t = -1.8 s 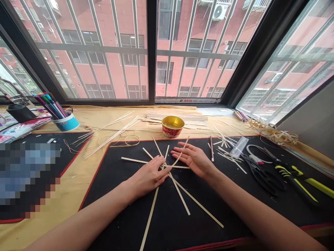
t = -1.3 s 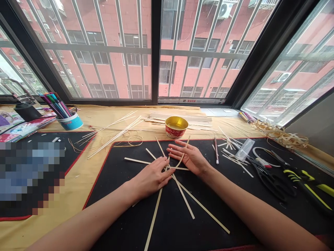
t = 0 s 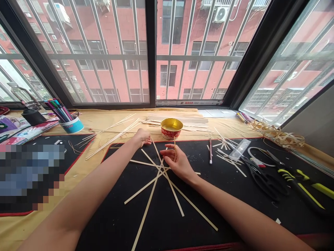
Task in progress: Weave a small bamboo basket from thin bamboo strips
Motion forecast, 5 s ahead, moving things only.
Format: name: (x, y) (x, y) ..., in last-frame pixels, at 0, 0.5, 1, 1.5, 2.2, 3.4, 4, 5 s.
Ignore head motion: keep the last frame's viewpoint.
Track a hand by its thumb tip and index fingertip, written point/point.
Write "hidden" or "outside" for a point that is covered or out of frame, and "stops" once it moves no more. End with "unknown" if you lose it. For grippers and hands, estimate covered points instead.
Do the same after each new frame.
left hand: (155, 130)/(154, 132) (157, 125)/(157, 125) (159, 132)/(162, 128) (126, 162)/(128, 153) (163, 144)/(155, 130) (149, 150)/(152, 135) (134, 205)/(161, 169) (142, 185)/(154, 161)
right hand: (163, 158)/(165, 148) (162, 158)/(165, 147) (161, 160)/(162, 144) (161, 161)/(161, 145) (156, 167)/(161, 149) (157, 155)/(163, 147) stops

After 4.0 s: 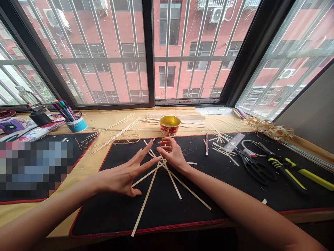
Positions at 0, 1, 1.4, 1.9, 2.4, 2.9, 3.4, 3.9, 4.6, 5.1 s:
left hand: (137, 191)/(160, 158) (143, 174)/(153, 152) (156, 154)/(150, 131) (167, 153)/(163, 131) (164, 150)/(163, 136) (156, 145)/(154, 130) (152, 145)/(158, 138) (150, 160)/(159, 145) (151, 196)/(157, 183) (161, 157)/(158, 156)

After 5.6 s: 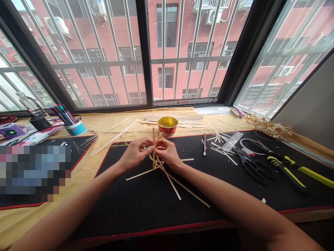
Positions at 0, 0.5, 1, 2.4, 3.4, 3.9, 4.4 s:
left hand: (158, 148)/(157, 147) (156, 144)/(153, 145) (156, 147)/(154, 145) (136, 134)/(141, 134) (153, 167)/(144, 175) unknown
right hand: (150, 148)/(154, 146) (153, 145)/(155, 142) (147, 160)/(152, 147) (149, 157)/(151, 150) stops

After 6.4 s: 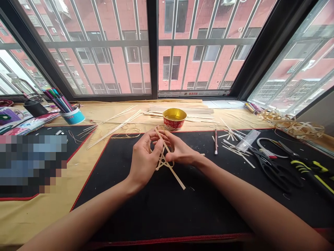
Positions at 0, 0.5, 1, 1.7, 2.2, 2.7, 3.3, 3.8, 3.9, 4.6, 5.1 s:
thin bamboo ring: (133, 132) (133, 132) (133, 132) (133, 132) (133, 132) (133, 132) (133, 132) (133, 132) (132, 133) (139, 138) (160, 144)
left hand: (165, 139)/(165, 135) (172, 137)/(166, 127) (171, 143)/(155, 117) (165, 145)/(149, 132) (166, 146)/(161, 145) (166, 147)/(165, 147) (165, 146)/(164, 147) (145, 128)/(144, 128) (138, 131)/(137, 132) (145, 133)/(148, 133) (152, 150)/(157, 154)
right hand: (164, 158)/(151, 132) (155, 164)/(154, 135) (154, 161)/(155, 138) (152, 162)/(153, 138) (153, 166)/(152, 137) (152, 164)/(151, 138) (152, 166)/(150, 144) (151, 163)/(149, 146) (151, 162)/(150, 146) (150, 163)/(149, 146) (150, 164)/(151, 150)

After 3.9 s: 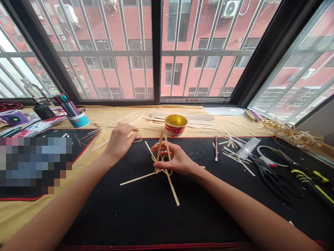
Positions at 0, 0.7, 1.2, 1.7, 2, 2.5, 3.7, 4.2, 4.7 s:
thin bamboo ring: (135, 137) (142, 143) (162, 150) (162, 151) (161, 152) (161, 153) (163, 154) stops
left hand: (141, 137)/(141, 137) (149, 140)/(151, 139) (155, 156)/(159, 159) (154, 160)/(157, 163) (157, 161)/(159, 142) (158, 164)/(160, 144) (163, 167)/(165, 147) stops
right hand: (153, 167)/(152, 151) (153, 168)/(152, 151) (152, 169)/(153, 155) (153, 168)/(154, 145) (154, 171)/(153, 145) (155, 172)/(156, 144) (158, 174)/(163, 134) (172, 181)/(163, 138) (174, 175)/(164, 140)

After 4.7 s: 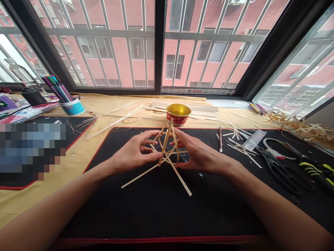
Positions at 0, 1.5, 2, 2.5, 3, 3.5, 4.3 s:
left hand: (165, 156)/(165, 134) (163, 149)/(165, 133) (162, 146)/(165, 133) (160, 142)/(165, 132) (160, 143)/(167, 135) (160, 143)/(166, 134) (159, 169)/(166, 135)
right hand: (175, 165)/(166, 126) (172, 160)/(166, 127) (173, 162)/(164, 132) (173, 162)/(165, 136) (173, 161)/(163, 138) (173, 160)/(163, 138) (172, 159)/(166, 139)

